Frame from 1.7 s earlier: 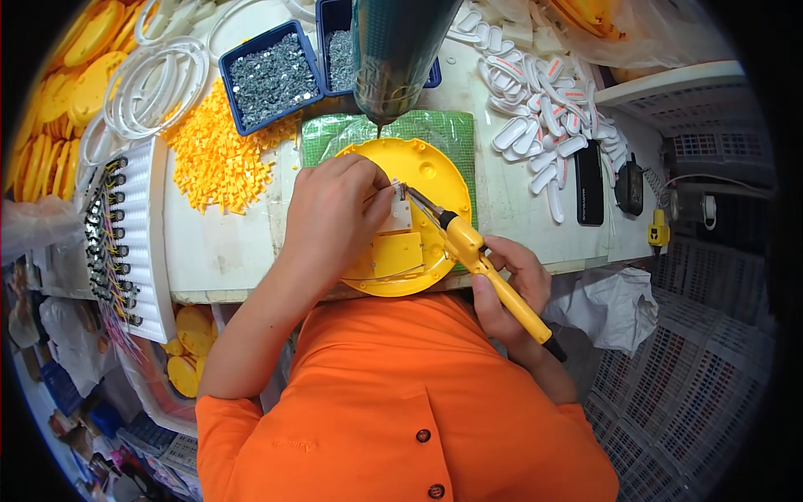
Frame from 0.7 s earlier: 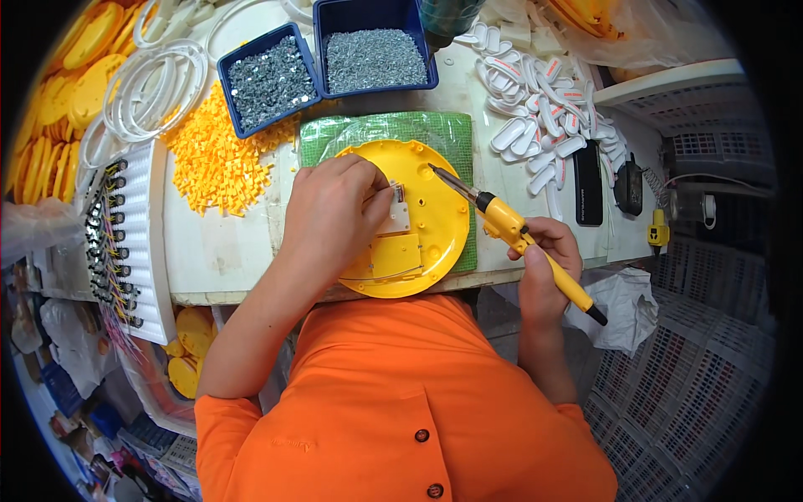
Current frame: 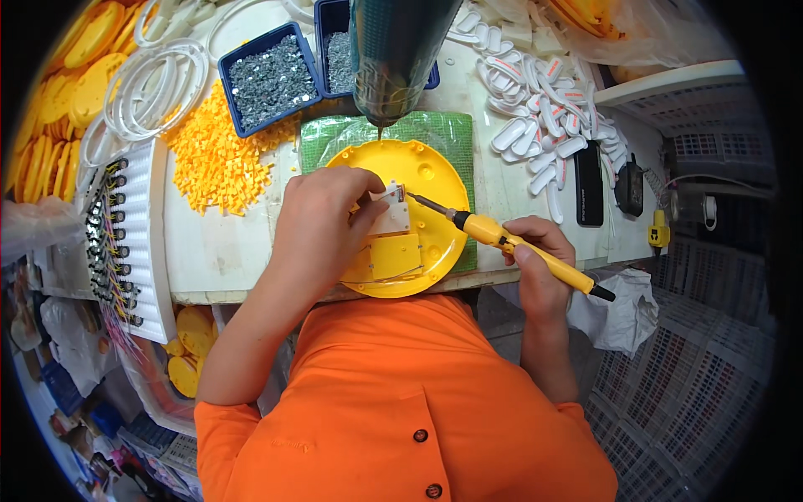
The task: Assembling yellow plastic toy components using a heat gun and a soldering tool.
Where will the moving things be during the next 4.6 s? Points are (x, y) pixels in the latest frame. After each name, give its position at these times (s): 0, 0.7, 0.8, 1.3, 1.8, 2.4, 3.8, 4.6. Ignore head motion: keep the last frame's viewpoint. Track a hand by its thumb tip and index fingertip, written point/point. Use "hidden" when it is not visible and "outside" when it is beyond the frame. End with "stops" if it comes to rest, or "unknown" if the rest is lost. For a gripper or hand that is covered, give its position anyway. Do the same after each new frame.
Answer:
yellow soldering iron: (509, 242) (508, 243) (508, 242) (506, 242) (506, 241) (508, 241) (675, 259) (671, 230)
left hand: (379, 208)/(373, 200) (386, 204)/(379, 199) (386, 205)/(379, 200) (385, 205)/(377, 199) (386, 204)/(378, 199) (387, 204)/(378, 200) (366, 202)/(359, 201) (266, 182)/(263, 178)
right hand: (521, 249)/(509, 225) (517, 251)/(504, 228) (516, 250)/(503, 227) (515, 250)/(502, 226) (516, 250)/(503, 227) (517, 249)/(503, 226) (675, 253)/(674, 246) (418, 241)/(414, 219)

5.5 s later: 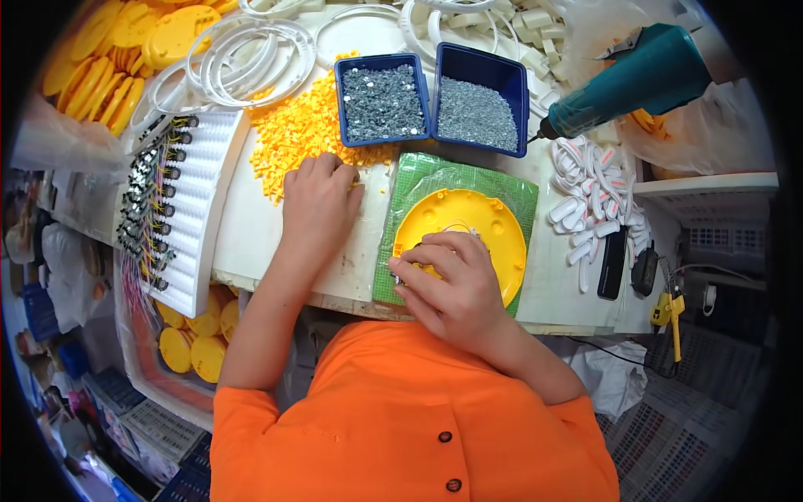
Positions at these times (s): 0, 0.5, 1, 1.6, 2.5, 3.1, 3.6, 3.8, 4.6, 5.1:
small wired slide switch: (398, 277) (413, 258) (411, 258) (414, 254) (406, 254) (405, 251) (403, 248) (403, 248) (403, 248) hidden
tiny yellow switch cap: hidden (345, 181) (399, 249) (404, 254) (397, 253) (398, 250) hidden hidden hidden hidden
left hand: (356, 186)/(350, 181) (349, 187)/(345, 188) (391, 242)/(397, 247) (397, 251)/(396, 239) (389, 246)/(392, 237) (396, 249)/(398, 226) (381, 251)/(413, 228) (387, 248)/(413, 223) (399, 270)/(417, 233) (394, 268)/(410, 234)
right hand: (408, 288)/(396, 266) (416, 270)/(413, 247) (415, 270)/(412, 248) (420, 263)/(415, 238) (411, 266)/(412, 241) (436, 260)/(439, 221) (509, 244)/(508, 218) (573, 215)/(569, 199) (485, 200)/(481, 186) (564, 151)/(569, 144)

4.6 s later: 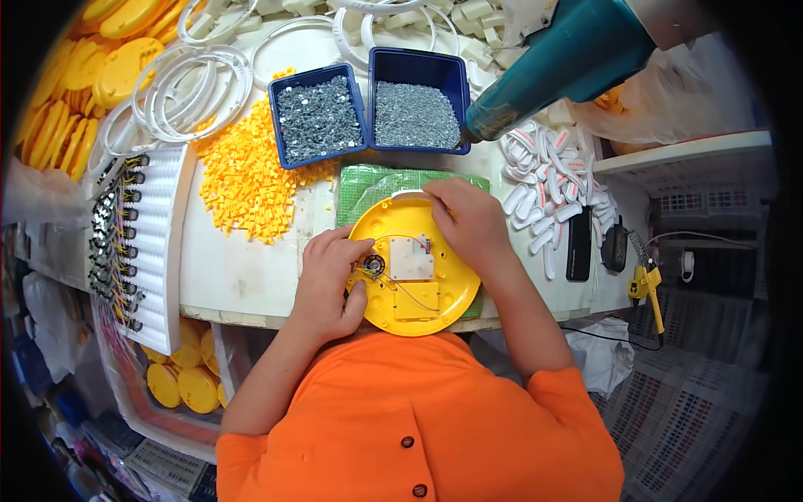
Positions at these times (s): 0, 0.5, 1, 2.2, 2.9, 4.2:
round yellow toy cover with centre hole: hidden hidden hidden (595, 249) (359, 293) (391, 246)
stack of round yellow toy covers: hidden hidden (599, 59) (528, 110) stops
left hand: (357, 284)/(368, 245) (352, 282)/(362, 248) (350, 281)/(358, 242) (344, 277)/(352, 238) (286, 300)/(309, 259) (336, 276)/(331, 224)
right hand: (436, 202)/(430, 189) (514, 142)/(519, 133) (612, 94)/(611, 107) (661, 232)/(650, 253) (431, 43)/(427, 28) (465, 337)/(457, 308)

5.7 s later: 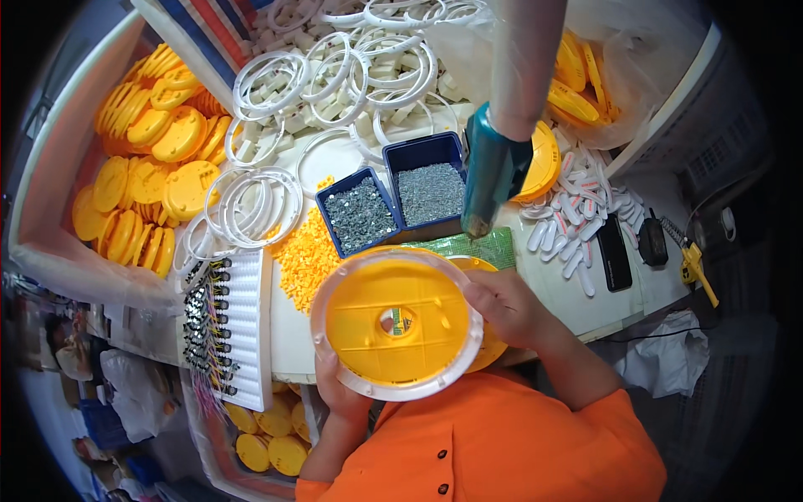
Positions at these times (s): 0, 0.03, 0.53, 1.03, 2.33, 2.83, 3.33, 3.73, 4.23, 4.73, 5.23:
round yellow toy base with battery compartment: (458, 314) (458, 314) (458, 314) (458, 314) (458, 314) (459, 312) (460, 311) (469, 313) (466, 316) (462, 318) (472, 303)
white oval label plate with red lettering: (459, 257) (459, 257) (459, 257) (459, 257) (459, 257) (459, 257) (459, 257) (459, 257) (459, 257) (459, 257) (499, 247)
round yellow toy cover with centre hole: (397, 321) (392, 316) (384, 289) (405, 283) (439, 349) (462, 326) (474, 306) (468, 309) (467, 312) (466, 312) (479, 316)
white plastic ring: (397, 324) (392, 319) (384, 296) (406, 288) (439, 354) (463, 326) hidden hidden hidden hidden hidden
left hand: (326, 347)/(343, 314) (324, 342)/(341, 314) (322, 317)/(337, 296) (344, 317)/(360, 297) (407, 346)/(400, 321) (380, 322)/(388, 309) (410, 320)/(405, 301) (411, 319)/(412, 299) (410, 318)/(414, 297) (410, 316)/(413, 299) (448, 327)/(428, 295)
right hand: (459, 297)/(453, 289) (457, 304)/(452, 301) (430, 361)/(421, 309) (401, 362)/(392, 324) (467, 317)/(454, 299) (465, 312)/(431, 320) (487, 321)/(484, 287) (474, 326)/(471, 296) (475, 327)/(472, 301) (476, 327)/(473, 303) (518, 274)/(534, 231)

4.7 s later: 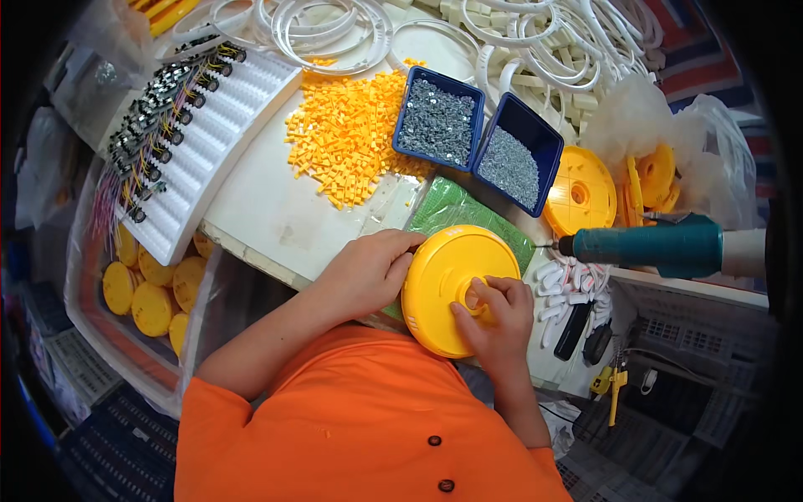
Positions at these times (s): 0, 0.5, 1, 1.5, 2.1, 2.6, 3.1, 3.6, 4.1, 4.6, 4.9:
round yellow toy base with battery compartment: (459, 294) (490, 290) (525, 297) (467, 270) stops
white oval label plate with red lettering: (457, 231) (512, 252) (488, 253) hidden hidden hidden hidden hidden hidden hidden hidden
round yellow toy cover with centre hole: (465, 291) (486, 307) (532, 259) hidden hidden hidden hidden hidden hidden hidden hidden
small metal screw: hidden hidden hidden hidden (507, 173) (532, 254) (492, 269) hidden hidden hidden hidden
small metal screw: hidden hidden hidden hidden hidden (493, 164) (482, 198) (439, 256) hidden hidden hidden
small metal screw: hidden hidden hidden hidden hidden hidden hidden hidden (515, 177) (517, 219) (518, 243)
left hand: (413, 257)/(422, 240) (453, 298)/(452, 252) (483, 294)/(488, 225) (396, 293)/(421, 287) (462, 224)/(478, 203) (487, 168)/(486, 160) (476, 200)/(477, 194) (425, 255)/(430, 248) (429, 286)/(433, 278) (499, 184)/(505, 174) (493, 164)/(492, 154)
right hand: (457, 308)/(474, 286) (543, 297)/(569, 272) (567, 319)/(546, 268) (481, 320)/(488, 311) (509, 180)/(513, 171) (526, 254)/(526, 249) (492, 277)/(499, 271) (512, 194)/(517, 189) (517, 181)/(523, 180) (528, 241)/(534, 236) (522, 249)/(518, 246)

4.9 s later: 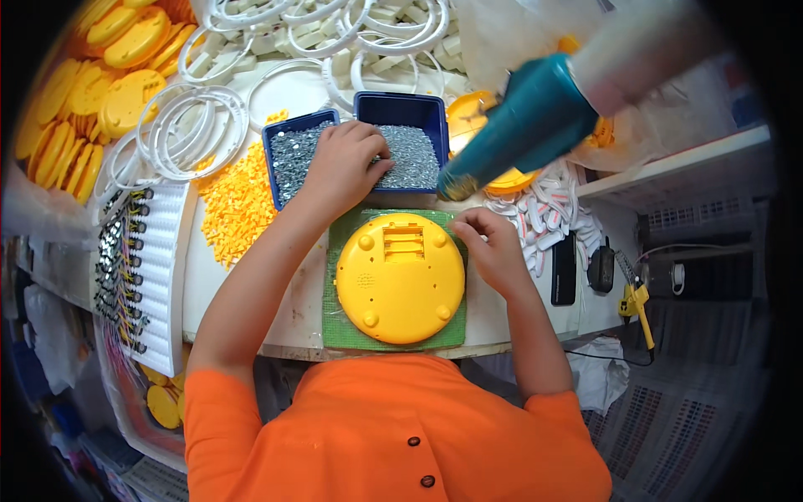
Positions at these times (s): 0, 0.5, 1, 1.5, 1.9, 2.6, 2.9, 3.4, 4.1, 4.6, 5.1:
small metal screw: (450, 223) (430, 222) hidden hidden hidden hidden hidden hidden hidden hidden hidden
small metal screw: (390, 159) (373, 212) (372, 222) hidden hidden hidden hidden hidden hidden hidden hidden
small metal screw: hidden hidden hidden (407, 160) (440, 185) (472, 268) hidden hidden hidden hidden hidden
small metal screw: hidden hidden hidden (376, 158) (375, 168) (336, 261) (341, 261) hidden hidden hidden hidden
small metal screw: hidden hidden hidden hidden hidden hidden hidden (417, 159) (443, 331) (433, 331) hidden
small metal screw: hidden hidden hidden hidden hidden hidden hidden hidden (392, 163) (354, 268) (375, 332)
left hand: (386, 165)/(380, 157) (368, 212)/(365, 209) (352, 239)/(365, 225) (373, 162)/(370, 152) (365, 177)/(369, 168) (329, 268)/(327, 262) (336, 270)/(336, 261) (360, 210)/(369, 187) (385, 168)/(383, 159) (345, 273)/(345, 264) (370, 341)/(372, 331)
right hand: (456, 228)/(454, 226) (436, 228)/(433, 222) (409, 173)/(413, 160) (409, 162)/(413, 155) (444, 189)/(451, 185) (478, 273)/(476, 269) (435, 187)/(434, 176) (422, 164)/(426, 157) (445, 336)/(451, 330) (436, 335)/(447, 329) (483, 268)/(491, 267)

